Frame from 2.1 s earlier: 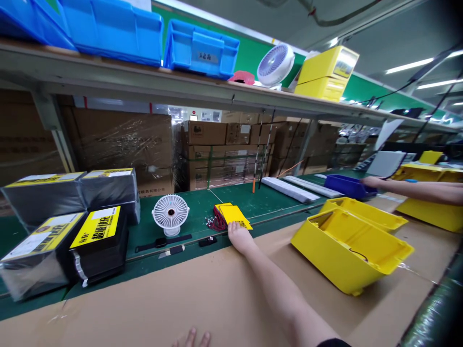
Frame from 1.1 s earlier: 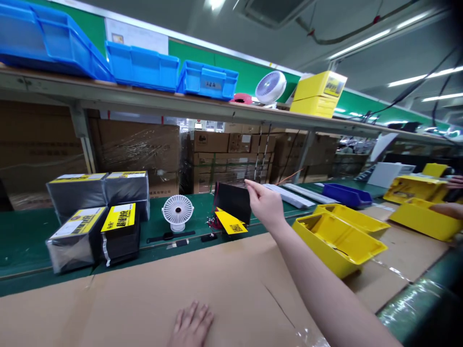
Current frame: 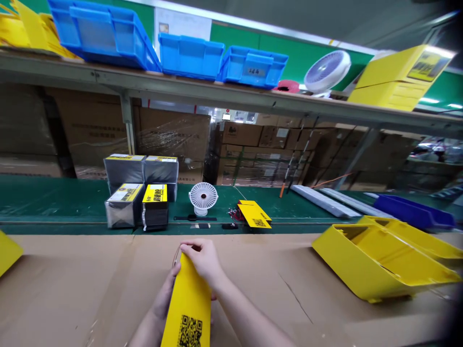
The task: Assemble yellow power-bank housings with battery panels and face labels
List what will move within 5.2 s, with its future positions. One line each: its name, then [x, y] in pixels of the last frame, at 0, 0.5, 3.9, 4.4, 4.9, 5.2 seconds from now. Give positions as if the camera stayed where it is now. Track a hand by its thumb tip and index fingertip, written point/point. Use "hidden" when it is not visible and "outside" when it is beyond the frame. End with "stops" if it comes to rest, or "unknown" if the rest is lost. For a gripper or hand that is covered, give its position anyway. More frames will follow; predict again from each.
yellow battery panel with QR code and wires: [190, 307] [191, 311] [223, 240] [209, 240] stops
yellow housing with circuit board: [7, 253] [7, 253] hidden [228, 304] stops
left hand: [188, 261]/[198, 262] [187, 267]/[211, 277] unknown
right hand: [182, 244]/[180, 243] [185, 247]/[182, 255] [252, 250]/[243, 238] [243, 244]/[236, 239] [246, 249]/[244, 249] [245, 248]/[241, 252]

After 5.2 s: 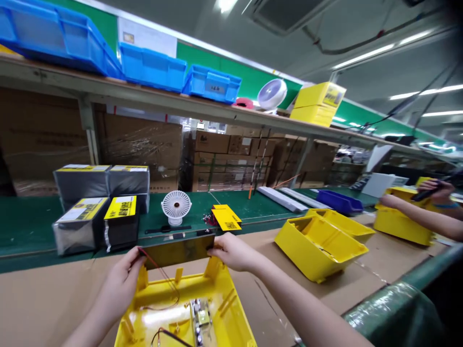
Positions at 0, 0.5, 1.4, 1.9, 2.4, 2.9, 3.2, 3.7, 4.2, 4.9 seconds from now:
yellow battery panel with QR code and wires: [179, 252] [178, 250] [179, 251] [172, 249] [174, 266] [171, 269] [168, 272] [167, 273] [165, 273] [173, 272]
yellow housing with circuit board: [184, 310] [184, 310] [184, 310] [184, 310] [190, 327] [188, 329] [187, 331] [185, 337] [180, 334] [184, 336]
left hand: [145, 255]/[150, 247] [144, 255]/[150, 252] [145, 256]/[151, 256] [152, 258]/[159, 246] [158, 260]/[165, 258] [158, 260]/[161, 264] [155, 262]/[160, 262] [154, 266]/[160, 263] [151, 263]/[153, 265] [138, 274]/[145, 270]
right hand: [211, 253]/[208, 257] [209, 251]/[206, 256] [206, 253]/[203, 245] [185, 253]/[176, 227] [181, 268]/[174, 255] [173, 257]/[192, 264] [171, 260]/[187, 262] [173, 263]/[185, 260] [167, 263]/[175, 259] [159, 314]/[168, 310]

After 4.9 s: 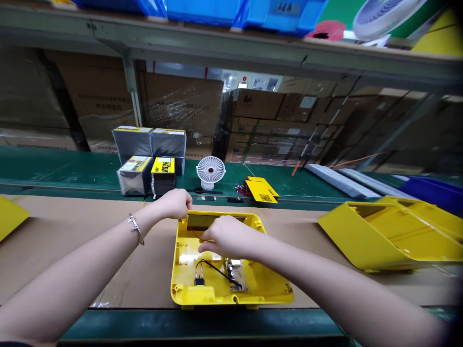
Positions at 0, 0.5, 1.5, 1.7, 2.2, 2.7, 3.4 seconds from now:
yellow battery panel with QR code and wires: [211, 222] [220, 209] [218, 212] stops
yellow housing with circuit board: [228, 263] [228, 259] [219, 226] [218, 227] [219, 227] [218, 226] [218, 230]
left hand: [182, 216]/[188, 215] [181, 210]/[190, 210] [200, 208]/[194, 192] [202, 197]/[197, 197] [199, 195]/[196, 198] [200, 193]/[196, 199] [153, 179]/[158, 177]
right hand: [200, 247]/[207, 247] [252, 211]/[249, 214] [237, 212]/[239, 192] [234, 208]/[232, 198] [236, 195]/[234, 200] [233, 201]/[233, 200] [232, 207]/[232, 201]

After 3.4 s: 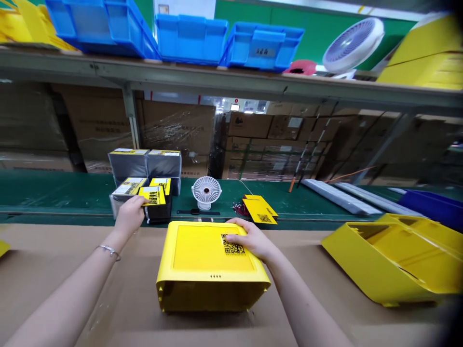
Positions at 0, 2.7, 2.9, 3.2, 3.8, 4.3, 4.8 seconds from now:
yellow battery panel with QR code and wires: [212, 245] [237, 252] [237, 252] [237, 252] [237, 252] hidden hidden
yellow and black face label: [152, 196] hidden [167, 249] [186, 267] [211, 228] [220, 245] [217, 246]
right hand: [226, 236]/[227, 228] outside [372, 291]/[387, 277] outside [238, 276]/[234, 247] [247, 243]/[248, 221] [248, 269]/[244, 246]

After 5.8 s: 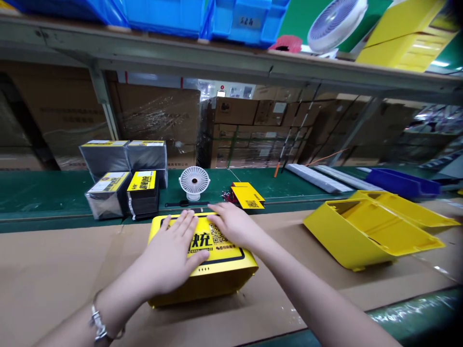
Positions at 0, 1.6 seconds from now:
yellow housing with circuit board: [203, 262] [221, 267]
left hand: [209, 251]/[200, 217] [177, 265]/[171, 247]
right hand: [207, 216]/[205, 208] [220, 290]/[224, 257]

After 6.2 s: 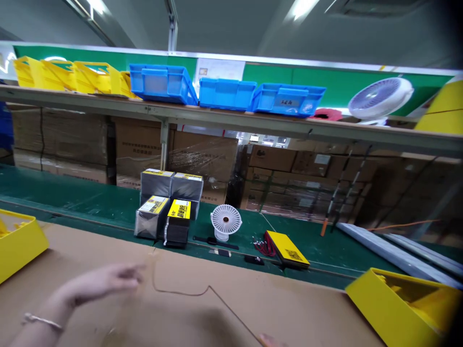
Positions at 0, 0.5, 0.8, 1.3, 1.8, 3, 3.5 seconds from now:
second yellow battery panel with wires: hidden hidden [293, 305] [289, 270] [229, 260] [228, 283] [224, 291]
second yellow housing with circuit board: [18, 244] [101, 272] [147, 288] [219, 313] outside outside outside

